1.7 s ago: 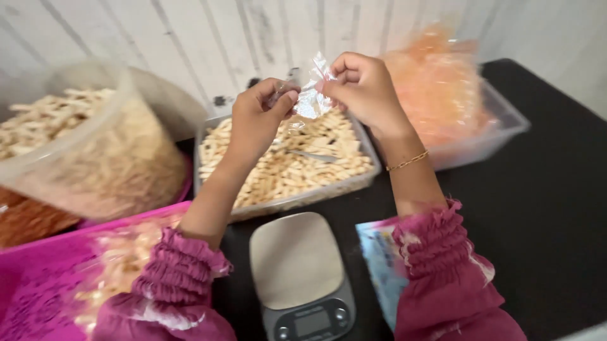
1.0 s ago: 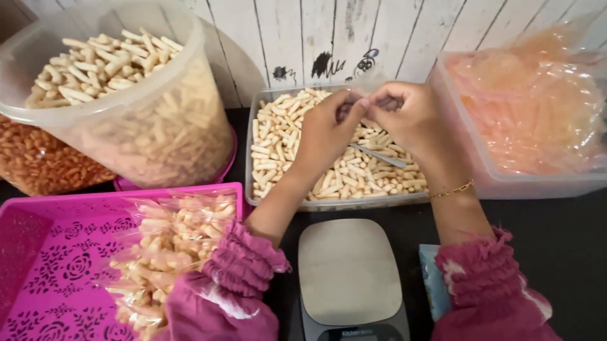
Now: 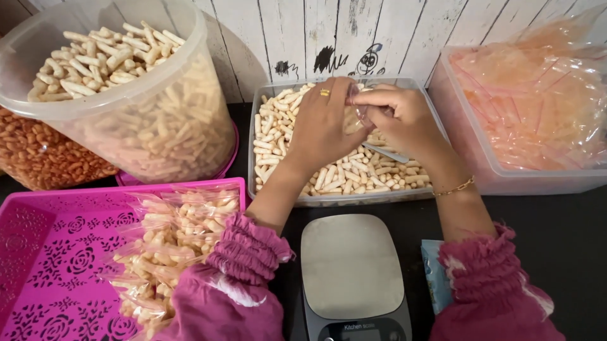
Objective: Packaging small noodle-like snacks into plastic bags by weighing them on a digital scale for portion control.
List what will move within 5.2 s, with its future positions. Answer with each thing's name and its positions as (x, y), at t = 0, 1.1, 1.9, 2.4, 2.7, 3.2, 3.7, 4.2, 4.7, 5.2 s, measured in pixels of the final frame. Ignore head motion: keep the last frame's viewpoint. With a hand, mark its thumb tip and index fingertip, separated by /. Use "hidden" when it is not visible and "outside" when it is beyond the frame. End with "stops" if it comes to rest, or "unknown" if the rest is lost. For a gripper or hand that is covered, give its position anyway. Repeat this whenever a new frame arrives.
small clear plastic bag: (357, 117) (365, 134) (338, 108) (335, 112) (328, 108) (329, 115) (336, 121) (335, 117) (332, 116) (328, 113)
metal spoon: (383, 152) hidden (383, 114) (381, 123) (383, 121) (403, 92) (359, 103) (380, 86) (393, 80) (388, 115)
left hand: (370, 126)/(355, 88) (360, 133)/(366, 112) (348, 114)/(337, 107) (346, 117)/(335, 111) (336, 114)/(325, 111) (329, 120)/(324, 119) (356, 127)/(340, 120) (362, 119)/(346, 108) (344, 121)/(336, 107) (344, 120)/(331, 111)
right hand: (369, 108)/(349, 100) (355, 135)/(352, 137) (401, 104)/(400, 107) (392, 107)/(387, 113) (403, 105)/(395, 112) (440, 72)/(433, 75) (373, 88)/(365, 99) (416, 62)/(404, 72) (438, 52)/(425, 60) (405, 102)/(396, 107)

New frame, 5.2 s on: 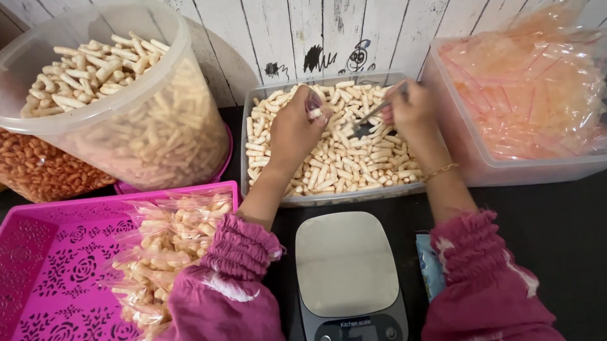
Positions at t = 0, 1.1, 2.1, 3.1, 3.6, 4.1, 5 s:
small clear plastic bag: (316, 111) (320, 116) (322, 115) (322, 116) (320, 117) (330, 129) (332, 133)
metal spoon: (377, 110) (363, 89) (344, 97) (362, 81) (366, 80) (405, 70) hidden
left hand: (332, 116)/(319, 109) (338, 121)/(319, 115) (348, 120)/(335, 114) (352, 116)/(339, 100) (348, 116)/(338, 101) (324, 98)/(340, 97) (334, 110)/(334, 93)
right hand: (393, 95)/(384, 101) (389, 60)/(379, 75) (355, 78)/(351, 90) (401, 55)/(386, 67) (408, 54)/(392, 65) (448, 44)/(440, 50) (338, 121)/(335, 104)

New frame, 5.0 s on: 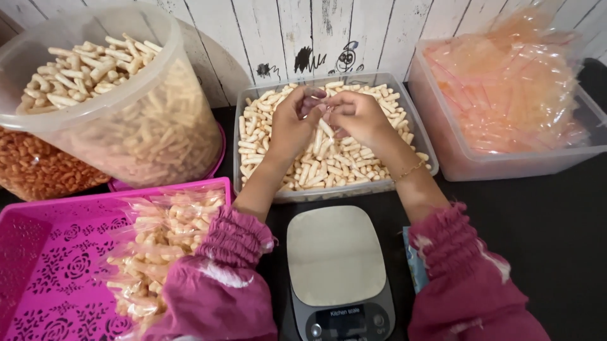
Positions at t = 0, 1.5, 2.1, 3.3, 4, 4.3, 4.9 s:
small clear plastic bag: (322, 131) (343, 260) (341, 266) (268, 288) outside outside (113, 338)
left hand: (324, 108)/(324, 92) (277, 248)/(275, 228) (281, 258)/(283, 240) (169, 300)/(180, 274) outside outside/(95, 324) outside/(33, 310)
right hand: (327, 119)/(325, 103) (366, 237)/(363, 218) (348, 238)/(347, 230) (291, 262)/(292, 255) outside (110, 321)/(113, 313) outside/(161, 338)

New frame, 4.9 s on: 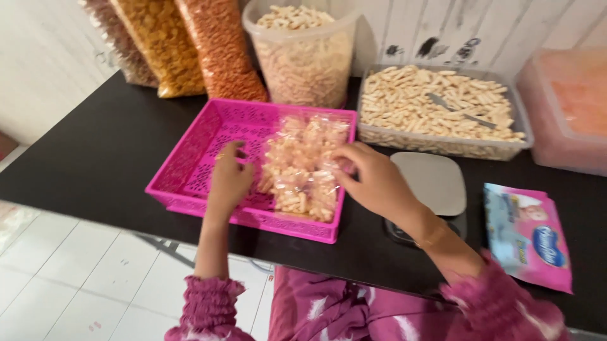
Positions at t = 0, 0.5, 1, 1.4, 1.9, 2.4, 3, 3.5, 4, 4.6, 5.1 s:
metal spoon: (460, 112) (460, 112) (460, 112) (460, 112) (460, 112) (460, 112) hidden hidden hidden (456, 109) (477, 87)
small clear plastic bag: hidden hidden hidden outside (501, 68) (462, 67) (444, 73) (443, 81) (447, 84) (426, 71) (425, 74)
left hand: (248, 165)/(244, 143) (463, 99)/(461, 90) (550, 140)/(571, 124) (602, 107)/outside (472, 63)/(474, 60) (466, 53)/(465, 58) (437, 66)/(437, 62) (454, 88)/(451, 65) (447, 79)/(455, 69) (445, 80)/(428, 74) (437, 82)/(427, 74)
right hand: (336, 176)/(332, 161) (547, 137)/(551, 133) (591, 129)/outside outside (526, 53)/(531, 52) (471, 60)/(465, 75) (451, 71)/(451, 61) (445, 81)/(440, 75) (447, 92)/(466, 102) (471, 117)/(477, 119) (490, 69)/(491, 76)

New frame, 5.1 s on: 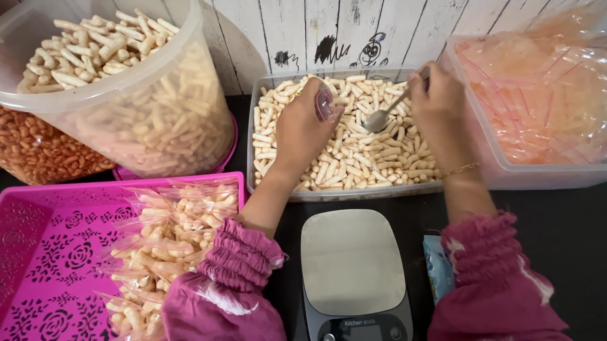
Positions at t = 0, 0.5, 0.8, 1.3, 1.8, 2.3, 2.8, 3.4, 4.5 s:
metal spoon: (395, 103) (365, 115) (385, 96) (371, 80) (392, 110) (368, 117) (388, 86) (367, 84) (364, 112)
small clear plastic bag: (324, 103) (311, 104) (301, 99) (324, 113) (320, 102) (307, 100) (310, 107) (324, 112) (308, 100)
left hand: (343, 112)/(328, 103) (330, 112)/(314, 109) (319, 107)/(305, 108) (343, 116)/(325, 110) (344, 105)/(329, 107) (326, 107)/(313, 103) (317, 110)/(310, 109) (352, 112)/(332, 109) (327, 106)/(316, 100)
right hand: (406, 81)/(409, 88) (386, 98)/(378, 104) (424, 73)/(415, 81) (409, 55)/(394, 67) (412, 83)/(404, 93) (387, 98)/(378, 106) (427, 64)/(417, 72) (402, 57)/(389, 73) (379, 98)/(372, 102)

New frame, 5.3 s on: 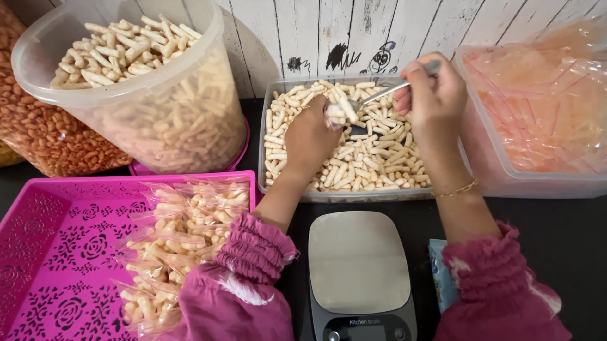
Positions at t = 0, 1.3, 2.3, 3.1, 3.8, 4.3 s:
metal spoon: (382, 93) (419, 72) hidden (388, 186) stops
small clear plastic bag: (334, 116) (344, 117) (366, 140) (367, 284) (365, 262) (333, 295)
left hand: (339, 129)/(329, 116) (353, 109)/(359, 103) (306, 55)/(352, 62) (298, 244)/(295, 230) (305, 258)/(301, 246) (326, 285)/(325, 263)
right hand: (414, 67)/(405, 77) (470, 47)/(457, 54) (352, 175)/(360, 127) (361, 271)/(377, 219) (357, 241)/(361, 231) (351, 259)/(350, 245)

